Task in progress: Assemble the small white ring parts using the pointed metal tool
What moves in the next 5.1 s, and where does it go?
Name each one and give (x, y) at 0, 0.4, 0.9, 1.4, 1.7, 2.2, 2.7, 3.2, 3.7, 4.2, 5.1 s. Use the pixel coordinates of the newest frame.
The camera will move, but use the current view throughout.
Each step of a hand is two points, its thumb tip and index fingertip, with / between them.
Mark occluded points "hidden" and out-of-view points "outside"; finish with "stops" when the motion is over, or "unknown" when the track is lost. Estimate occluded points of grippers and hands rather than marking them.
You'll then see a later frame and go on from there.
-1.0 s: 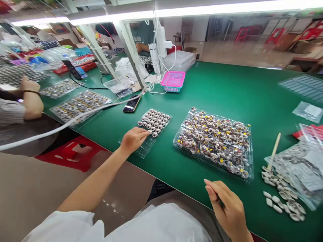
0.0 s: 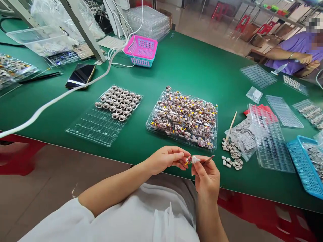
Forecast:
white ring part with wires: (192, 160) (186, 167) (184, 163) (186, 162) (187, 162) (188, 161) (186, 161) (187, 161) (188, 160) (187, 161) (183, 164)
pointed metal tweezers: (207, 160) (203, 163) (197, 166) (197, 163) (199, 163) (197, 161) (198, 170) (195, 163) (198, 169) (197, 170) (194, 173)
left hand: (186, 156)/(190, 157) (186, 163)/(185, 160) (184, 162)/(184, 158) (187, 163)/(184, 157) (188, 164)/(187, 158) (188, 163)/(187, 159) (187, 163)/(187, 159) (188, 164)/(189, 159) (186, 162)/(189, 158) (186, 162)/(190, 159) (186, 164)/(182, 160)
right hand: (196, 161)/(195, 160) (194, 170)/(192, 168) (188, 167)/(185, 163) (190, 164)/(188, 160) (191, 165)/(189, 161) (191, 164)/(188, 161) (190, 165)/(189, 160) (188, 165)/(187, 161) (188, 165)/(189, 159) (187, 165)/(187, 160) (186, 168)/(183, 161)

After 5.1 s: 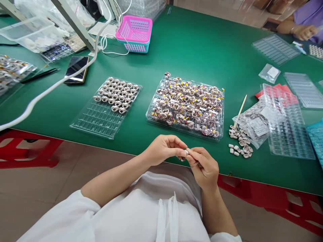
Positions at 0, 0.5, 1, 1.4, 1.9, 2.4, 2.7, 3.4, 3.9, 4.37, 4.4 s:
white ring part with wires: (186, 154) (184, 156) (190, 160) (190, 152) (189, 145) (187, 150) (188, 149) stops
pointed metal tweezers: (198, 162) (196, 164) (201, 159) (206, 155) (199, 152) (203, 148) (204, 150) (201, 150) (198, 155) stops
left hand: (189, 154)/(185, 149) (188, 159)/(181, 152) (190, 156)/(192, 158) (194, 153)/(193, 151) (192, 145)/(191, 141) (186, 151)/(190, 146) (191, 149)/(191, 146) (191, 152)/(189, 146) (194, 150)/(187, 148) (191, 151)/(189, 148) (191, 151)/(189, 149)
right hand: (189, 158)/(186, 151) (187, 160)/(184, 157) (197, 161)/(189, 156) (199, 155)/(195, 149) (192, 150)/(193, 148) (192, 151)/(191, 152) (190, 152)/(191, 151) (191, 153)/(192, 151) (190, 154)/(187, 150) (192, 153)/(189, 151) (192, 153)/(190, 151)

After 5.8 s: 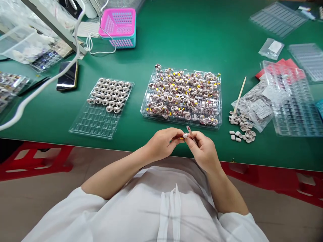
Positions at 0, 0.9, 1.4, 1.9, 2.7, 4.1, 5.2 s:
white ring part with wires: (185, 136) (184, 138) (184, 139) (188, 140) (185, 145) (184, 143) (182, 141)
pointed metal tweezers: (191, 134) (194, 142) (193, 149) (196, 149) (185, 161) (214, 144) (211, 153)
left hand: (180, 138)/(184, 138) (182, 143)/(185, 141) (185, 144)/(184, 140) (180, 135)/(185, 138) (186, 145)/(186, 147) (189, 141)/(189, 140) (184, 141)/(185, 138)
right hand: (187, 138)/(185, 140) (187, 142)/(185, 143) (188, 147)/(184, 145) (192, 148)/(188, 146) (191, 153)/(182, 148) (210, 143)/(202, 137) (203, 153)/(202, 148)

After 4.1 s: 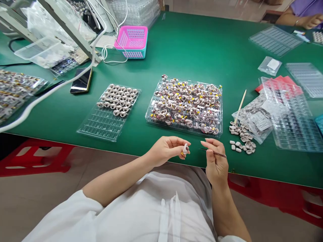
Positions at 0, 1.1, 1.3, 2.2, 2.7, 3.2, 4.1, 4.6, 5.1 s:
pointed metal tweezers: (215, 153) (211, 161) (211, 158) (209, 155) (224, 158) (203, 150) (201, 148) (202, 148) (204, 149)
right hand: (210, 151)/(203, 145) (204, 161)/(203, 155) (204, 157)/(203, 152) (206, 155)/(203, 153) (217, 154)/(207, 155) (189, 151)/(192, 146) (190, 149)/(190, 150) (193, 148)/(193, 148) (192, 149)/(193, 151)

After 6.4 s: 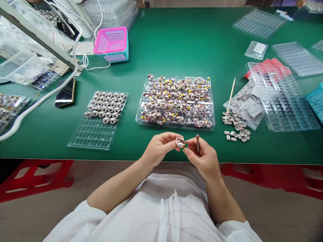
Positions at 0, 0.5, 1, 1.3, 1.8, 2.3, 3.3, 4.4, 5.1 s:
white ring part with wires: (180, 143) (179, 143) (178, 143) (178, 144) (182, 145) (183, 146) (182, 155) (186, 151) (184, 146)
pointed metal tweezers: (198, 144) (190, 150) (194, 144) (192, 144) (194, 142) (194, 143) (196, 151) (202, 150) (239, 141)
left hand: (182, 141)/(182, 139) (182, 143)/(181, 142) (180, 143)/(180, 141) (179, 145)/(180, 141) (180, 145)/(183, 142) (182, 147)/(184, 144) (181, 154)/(184, 153) (187, 151)/(186, 149) (184, 147)/(184, 147)
right hand: (184, 149)/(185, 145) (181, 150)/(184, 149) (184, 147)/(181, 147) (182, 147)/(182, 149) (185, 145)/(184, 147) (185, 146)/(187, 148) (185, 157)/(184, 151) (191, 151)/(190, 148) (230, 140)/(231, 137)

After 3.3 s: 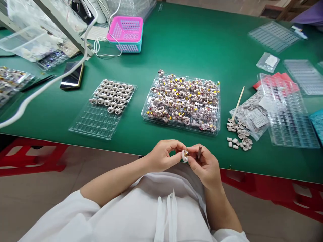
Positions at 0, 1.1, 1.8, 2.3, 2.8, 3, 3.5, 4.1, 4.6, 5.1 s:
white ring part with wires: (185, 156) (190, 152) (187, 147) (186, 143) (186, 142) (188, 149) (184, 156) (183, 147) (181, 143) (181, 142)
pointed metal tweezers: (199, 153) (206, 153) (241, 149) (229, 141) (216, 151) (208, 150) (197, 160) (192, 155) (188, 162) (186, 161)
left hand: (184, 154)/(187, 154) (192, 152)/(191, 150) (187, 147)/(187, 148) (188, 144)/(187, 144) (188, 143)/(188, 143) (190, 148)/(190, 149) (184, 154)/(186, 152) (186, 146)/(185, 145) (183, 142)/(184, 142) (183, 143)/(182, 141)
right hand: (187, 158)/(187, 152) (195, 153)/(194, 149) (233, 147)/(234, 145) (230, 148)/(230, 147) (208, 150)/(207, 145) (196, 149)/(196, 146) (191, 152)/(192, 152) (190, 149)/(190, 145) (188, 154)/(185, 145) (187, 154)/(183, 146)

